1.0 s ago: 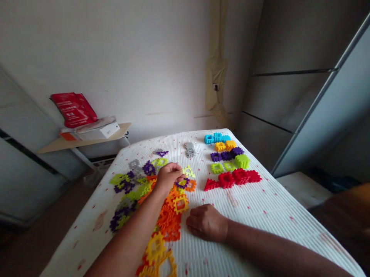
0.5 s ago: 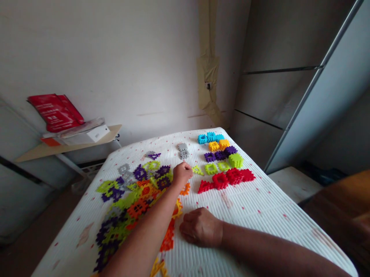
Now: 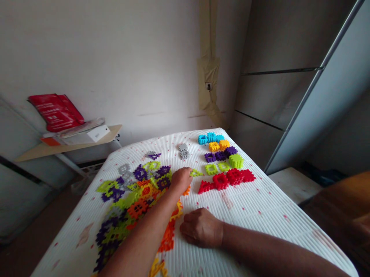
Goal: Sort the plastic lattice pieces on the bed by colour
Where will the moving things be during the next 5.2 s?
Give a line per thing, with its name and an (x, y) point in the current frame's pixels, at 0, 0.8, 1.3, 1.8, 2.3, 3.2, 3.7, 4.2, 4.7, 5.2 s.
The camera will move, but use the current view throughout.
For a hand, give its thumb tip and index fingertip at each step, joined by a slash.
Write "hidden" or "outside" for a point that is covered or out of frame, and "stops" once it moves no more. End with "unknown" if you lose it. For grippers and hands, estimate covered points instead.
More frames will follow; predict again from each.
lime green triangular lattice piece: hidden hidden hidden (155, 185) (164, 198) (172, 192) (194, 170) stops
left hand: (190, 177)/(193, 171) (171, 169)/(172, 170) (150, 180)/(150, 179) (153, 186)/(154, 183) (163, 189)/(160, 197) (163, 189)/(162, 199) (152, 195)/(155, 196) (150, 193)/(154, 194) (151, 201)/(154, 206) (153, 205)/(154, 209)
right hand: (184, 234)/(189, 235) (183, 233)/(190, 235) (184, 233)/(190, 236) (184, 233)/(190, 235) (187, 210)/(182, 207) (182, 192)/(177, 188) (199, 172)/(194, 168) (200, 172)/(194, 167) (194, 195)/(194, 194) (190, 203)/(190, 202)

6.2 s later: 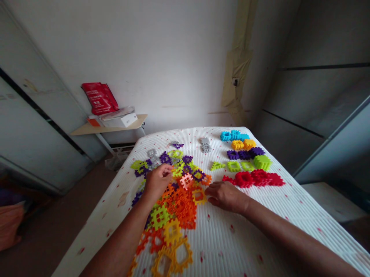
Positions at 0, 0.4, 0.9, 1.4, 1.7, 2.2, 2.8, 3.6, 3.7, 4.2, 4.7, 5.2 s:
lime green triangular lattice piece: (178, 169) (189, 176) (197, 186) (217, 162) (216, 164) stops
purple square lattice piece: (198, 175) (198, 175) (198, 175) (198, 175) (198, 175) (198, 175) (198, 175) (191, 176) (191, 175) (185, 170) (185, 169) (183, 166)
left hand: (172, 174)/(173, 171) (178, 184)/(182, 183) (187, 195)/(194, 193) (162, 187)/(165, 183) (162, 187)/(166, 184) (163, 187)/(168, 185) (169, 184)/(175, 183) (185, 178)/(191, 178) (184, 178)/(189, 178) (181, 177)/(184, 175) (182, 177)/(182, 175) (180, 175)/(180, 172)
right hand: (210, 199)/(210, 200) (207, 179)/(206, 179) (201, 191)/(198, 184) (223, 163)/(217, 157) (222, 166)/(216, 160) (221, 168)/(214, 161) (220, 170)/(213, 162) (205, 181)/(199, 178) (204, 179)/(198, 175) (204, 180)/(199, 180) (197, 183)/(195, 181) (201, 184)/(196, 174)

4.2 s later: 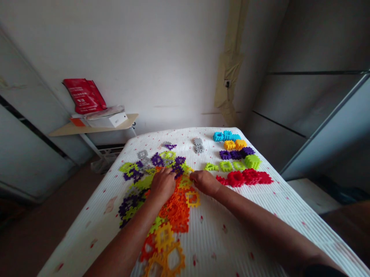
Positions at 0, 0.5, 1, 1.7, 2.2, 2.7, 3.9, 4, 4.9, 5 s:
lime green triangular lattice piece: (186, 181) (184, 182) (187, 180) (187, 182) (186, 182) (209, 164) (209, 164) (208, 164) (212, 166) (212, 166)
right hand: (197, 181)/(192, 181) (190, 185)/(188, 182) (194, 186)/(189, 175) (196, 187)/(191, 182) (197, 184)/(189, 178) (217, 163)/(212, 159) (217, 166)/(212, 160) (217, 166)/(212, 161) (208, 168)/(203, 162) (198, 171)/(194, 166)

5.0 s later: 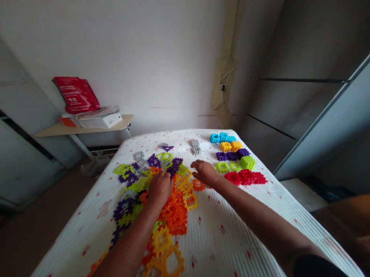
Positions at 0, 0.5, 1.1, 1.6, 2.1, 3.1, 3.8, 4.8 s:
lime green square lattice frame: (183, 170) (183, 168) (224, 157) (224, 163) (222, 165) stops
lime green triangular lattice piece: hidden hidden hidden hidden hidden (182, 170) (186, 161) (178, 170)
purple square lattice piece: (173, 169) (173, 170) (173, 170) (173, 170) (172, 170) (173, 170) (182, 172) (182, 172)
right hand: (195, 173)/(192, 167) (187, 174)/(185, 166) (232, 164)/(221, 149) (229, 168)/(220, 154) (229, 170)/(219, 158) (187, 171)/(183, 166) (188, 166)/(185, 157) (182, 174)/(179, 164)

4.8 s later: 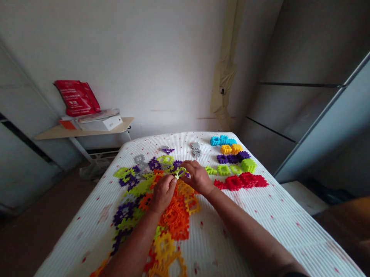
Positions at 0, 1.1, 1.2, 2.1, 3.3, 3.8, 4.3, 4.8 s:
lime green triangular lattice piece: (179, 173) (208, 168) stops
lime green square lattice frame: hidden hidden hidden hidden (170, 163) (171, 174) (179, 190) (188, 203)
lime green square lattice piece: hidden hidden hidden hidden hidden (166, 177) (173, 196) (168, 201)
left hand: (175, 179)/(175, 184) (177, 183)/(178, 187) (177, 183)/(178, 188) (159, 167)/(167, 171) (169, 166)/(172, 159) (166, 174)/(166, 166) (170, 195)/(172, 186) (166, 199)/(169, 190)
right hand: (183, 177)/(180, 168) (213, 171)/(210, 164) (213, 171)/(210, 164) (191, 190)/(187, 183) (180, 201)/(184, 200) (180, 200)/(184, 200) (182, 193)/(182, 192) (193, 208)/(191, 201)

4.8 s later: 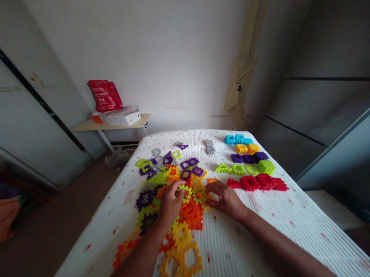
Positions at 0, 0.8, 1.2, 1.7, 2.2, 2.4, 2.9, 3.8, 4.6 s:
lime green square lattice frame: (203, 196) (206, 192) (241, 160) (240, 166) stops
lime green square lattice piece: (184, 192) (184, 191) (184, 191) (183, 191) (183, 191) (183, 191) (184, 193) (185, 189) (195, 187)
left hand: (182, 190)/(185, 183) (184, 188)/(183, 181) (184, 188)/(183, 182) (184, 188)/(182, 182) (184, 188)/(182, 181) (182, 188)/(180, 178) stops
right hand: (207, 202)/(205, 195) (206, 202)/(202, 185) (243, 168)/(238, 156) (242, 172)/(235, 161) (242, 170)/(236, 159) (226, 169)/(222, 162) (191, 190)/(187, 187) (195, 197)/(188, 182) (199, 197)/(192, 179)

